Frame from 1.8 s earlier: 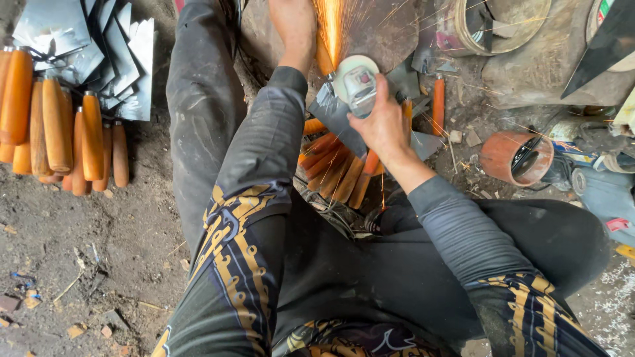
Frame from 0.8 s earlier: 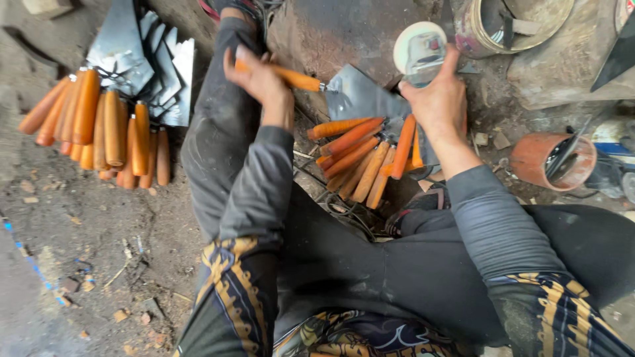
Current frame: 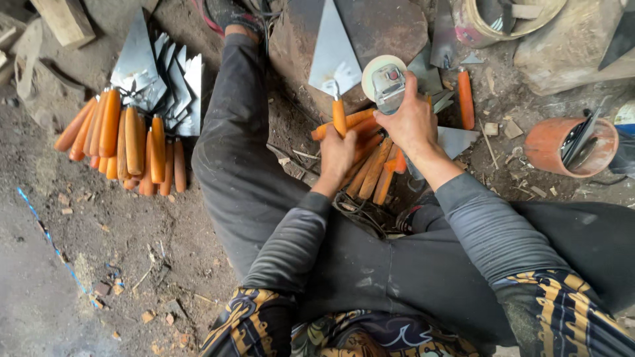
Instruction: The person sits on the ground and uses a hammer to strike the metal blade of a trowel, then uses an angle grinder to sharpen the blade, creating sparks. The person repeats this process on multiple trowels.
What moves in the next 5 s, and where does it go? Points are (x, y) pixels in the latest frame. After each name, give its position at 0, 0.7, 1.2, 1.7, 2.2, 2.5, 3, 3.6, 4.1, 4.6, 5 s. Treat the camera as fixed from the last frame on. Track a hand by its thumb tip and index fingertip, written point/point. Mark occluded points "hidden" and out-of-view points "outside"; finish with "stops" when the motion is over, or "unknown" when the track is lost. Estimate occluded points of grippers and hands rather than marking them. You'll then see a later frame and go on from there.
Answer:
angle grinder: (395, 104) (383, 110) (423, 82) (450, 90) (599, 106) outside outside (426, 111) (382, 117) (377, 107) (379, 104)
trowel with orange wooden handle: (337, 97) (352, 104) (200, 60) (119, 95) (129, 90) stops
trowel with red-orange handle: (462, 69) (462, 69) (462, 69) (462, 69) (462, 69) (462, 69) (482, 50) (345, 103) (342, 97) stops
left hand: (353, 131)/(338, 127) (364, 142)/(349, 138) (218, 110)/(198, 98) (136, 118)/(117, 107) (422, 109)/(423, 107) (456, 103)/(453, 111) (471, 65)/(467, 74) (353, 123)/(344, 128) (358, 119)/(355, 130) (361, 119)/(358, 130) (361, 118)/(360, 131)
right hand: (375, 114)/(405, 71) (368, 119)/(392, 75) (407, 89)/(438, 61) (429, 93)/(481, 51) (583, 88)/outside outside outside (400, 118)/(446, 70) (369, 128)/(392, 85) (362, 117)/(387, 78) (365, 113)/(387, 72)

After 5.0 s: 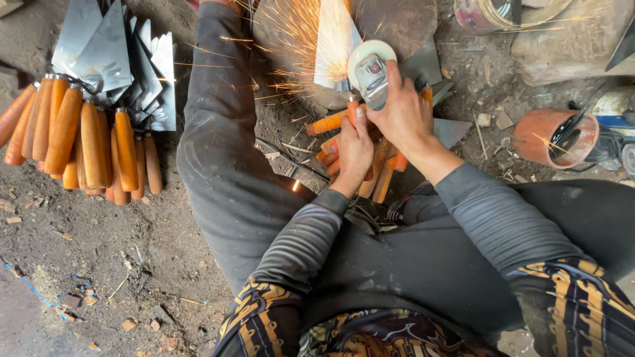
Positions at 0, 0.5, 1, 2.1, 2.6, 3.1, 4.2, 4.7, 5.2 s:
angle grinder: (381, 96) (385, 94) (391, 94) (393, 99) (386, 108) (382, 101) (385, 93) (389, 95) (379, 104)
right hand: (366, 106)/(390, 59) (371, 105)/(398, 55) (374, 108)/(403, 58) (375, 114)/(403, 66) (375, 113)/(401, 66) (365, 114)/(393, 68) (372, 102)/(400, 52) (373, 107)/(403, 59) (359, 111)/(391, 69)

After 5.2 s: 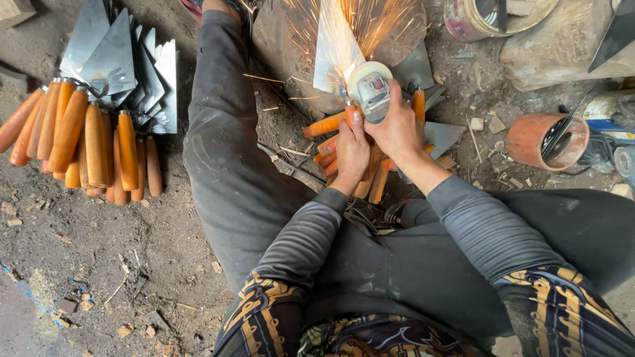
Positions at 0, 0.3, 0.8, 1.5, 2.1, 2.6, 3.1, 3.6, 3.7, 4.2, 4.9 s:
angle grinder: (380, 112) (380, 106) (379, 110) (380, 112) (378, 98) (378, 96) (380, 96) (380, 105) (382, 105) (414, 92) (413, 77)
trowel with red-orange handle: (349, 101) (350, 100) (349, 101) (349, 100) (351, 100) (351, 99) (351, 99) (348, 97) (347, 97) (345, 93) (292, 54)
left hand: (358, 116)/(355, 126) (356, 115)/(354, 125) (355, 114)/(353, 123) (354, 113)/(352, 123) (356, 115)/(352, 126) (356, 113)/(353, 125) (357, 113)/(353, 128) (356, 110)/(353, 127) (354, 110)/(351, 126) (351, 114)/(336, 116) (199, 4)/(198, 11)
right hand: (361, 119)/(392, 79) (358, 113)/(390, 72) (357, 116)/(390, 77) (361, 119)/(391, 78) (358, 111)/(388, 64) (360, 111)/(388, 64) (364, 109)/(389, 61) (368, 112)/(394, 67) (369, 113)/(395, 70) (393, 99)/(428, 62) (385, 84)/(431, 35)

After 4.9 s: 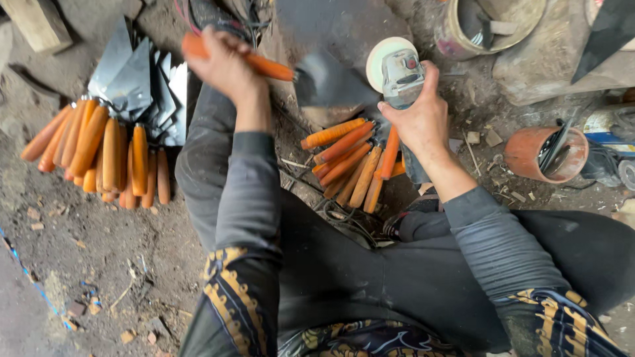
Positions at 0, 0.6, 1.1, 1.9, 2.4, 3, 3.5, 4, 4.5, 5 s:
angle grinder: (406, 99) (378, 113) (374, 107) (373, 112) (376, 92) (374, 106) (373, 102) (375, 118) (371, 110) (369, 107)
trowel with red-orange handle: (296, 75) (340, 86) (345, 90) stops
left hand: (214, 31)/(213, 36) (311, 13)/(311, 23) (319, 21)/(321, 31) (324, 22)/(327, 35) (322, 21)/(323, 33) (313, 21)/(316, 33) (319, 19)/(315, 26) (312, 18)/(309, 24) (314, 21)/(315, 32) (315, 19)/(312, 29)
right hand: (380, 105)/(422, 62) (366, 127)/(387, 82) (362, 122)/(384, 78) (362, 127)/(380, 81) (360, 107)/(382, 61) (358, 119)/(382, 75) (357, 112)/(381, 69) (360, 130)/(384, 88) (356, 121)/(381, 80) (354, 116)/(378, 73)

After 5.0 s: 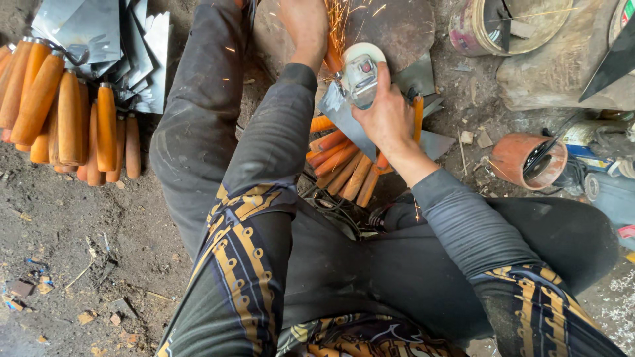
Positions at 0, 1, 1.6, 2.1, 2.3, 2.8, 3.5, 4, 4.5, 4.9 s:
angle grinder: (371, 97) (371, 98) (374, 88) (375, 93) (380, 92) (381, 94) (376, 88) (380, 88) (389, 80) (437, 72)
trowel with red-orange handle: (337, 76) (336, 74) (338, 71) (336, 70) (334, 69) (334, 66) (334, 66) (332, 64) (330, 73) (320, 75)
left hand: outside outside outside outside outside outside outside outside outside (275, 92)/(245, 94)
right hand: (353, 106)/(384, 59) (353, 111)/(384, 65) (355, 104)/(386, 54) (357, 108)/(387, 59) (360, 109)/(389, 61) (360, 110)/(390, 61) (358, 100)/(391, 52) (360, 101)/(392, 55) (369, 89)/(405, 43) (409, 78)/(465, 36)

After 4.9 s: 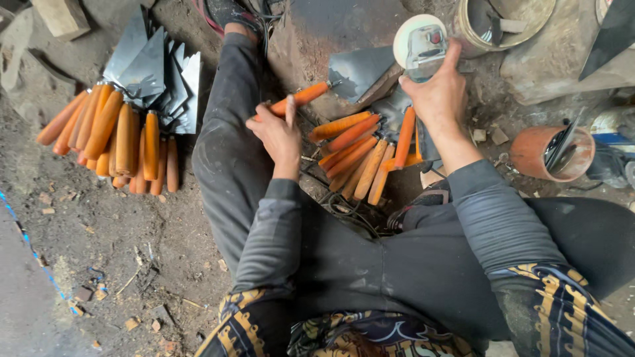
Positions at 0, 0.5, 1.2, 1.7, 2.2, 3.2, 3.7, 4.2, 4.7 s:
angle grinder: (427, 74) (387, 114) (385, 93) (429, 67) (452, 90) (617, 96) (475, 84) (370, 102) (366, 97)
trowel with red-orange handle: (328, 86) (342, 98) (359, 104) (176, 55) (118, 86) (131, 73) stops
trowel with yellow-orange handle: (425, 100) (425, 100) (425, 100) (425, 100) (425, 100) (438, 77) (343, 81) (338, 92) (342, 91)
left hand: (291, 100)/(268, 104) (361, 142)/(345, 135) (359, 151)/(345, 140) (181, 105)/(162, 89) (116, 117)/(100, 95) (427, 114)/(418, 90) (349, 126)/(333, 117) (348, 118)/(344, 128) (351, 116)/(347, 127)
right hand: (403, 81)/(447, 41) (371, 122)/(397, 79) (371, 107)/(395, 63) (406, 73)/(434, 56) (427, 92)/(479, 54) (599, 91)/outside (439, 88)/(506, 38) (356, 113)/(379, 69) (354, 111)/(375, 68)

